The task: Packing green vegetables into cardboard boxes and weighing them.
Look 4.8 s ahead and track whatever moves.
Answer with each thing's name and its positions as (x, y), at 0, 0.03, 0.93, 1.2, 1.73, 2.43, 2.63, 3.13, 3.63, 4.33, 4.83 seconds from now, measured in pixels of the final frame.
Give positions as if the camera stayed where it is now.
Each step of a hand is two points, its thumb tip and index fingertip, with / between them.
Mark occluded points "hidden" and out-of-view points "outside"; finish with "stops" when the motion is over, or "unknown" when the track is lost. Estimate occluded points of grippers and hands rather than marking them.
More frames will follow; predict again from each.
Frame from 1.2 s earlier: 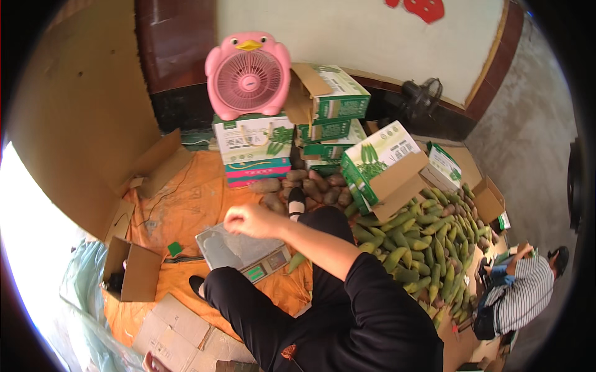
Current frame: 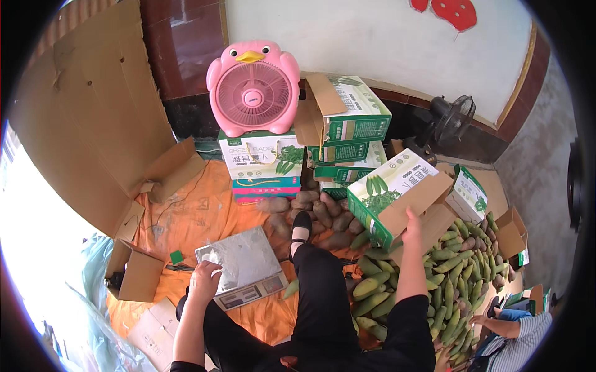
green and white cardboard box with yellow handles: (399, 200) (396, 200) (246, 156) (207, 230) (218, 253) (213, 255) (207, 254) (207, 254) (206, 250) (202, 246) (193, 252)
small bottle with pink and teal lid: hidden hidden hidden hidden hidden hidden (124, 265) (124, 265) (119, 263) (111, 261) (112, 287)
left hand: (218, 275)/(218, 270) (218, 275)/(218, 270) (213, 271)/(214, 264) (216, 283)/(215, 280) (213, 293)/(207, 278) (219, 278)/(215, 269) (193, 269)/(189, 259) (132, 285)/(120, 280) (129, 267)/(115, 267) (101, 262)/(94, 257) (106, 288)/(97, 269)
right hand: (408, 207)/(404, 206) (408, 206)/(405, 204) (285, 237)/(281, 230) (245, 257)/(245, 255) (248, 267)/(245, 257) (325, 233)/(328, 238) (286, 227)/(282, 222) (272, 231)/(270, 229) (262, 236)/(259, 232) (251, 246)/(248, 241) (211, 301)/(192, 268)

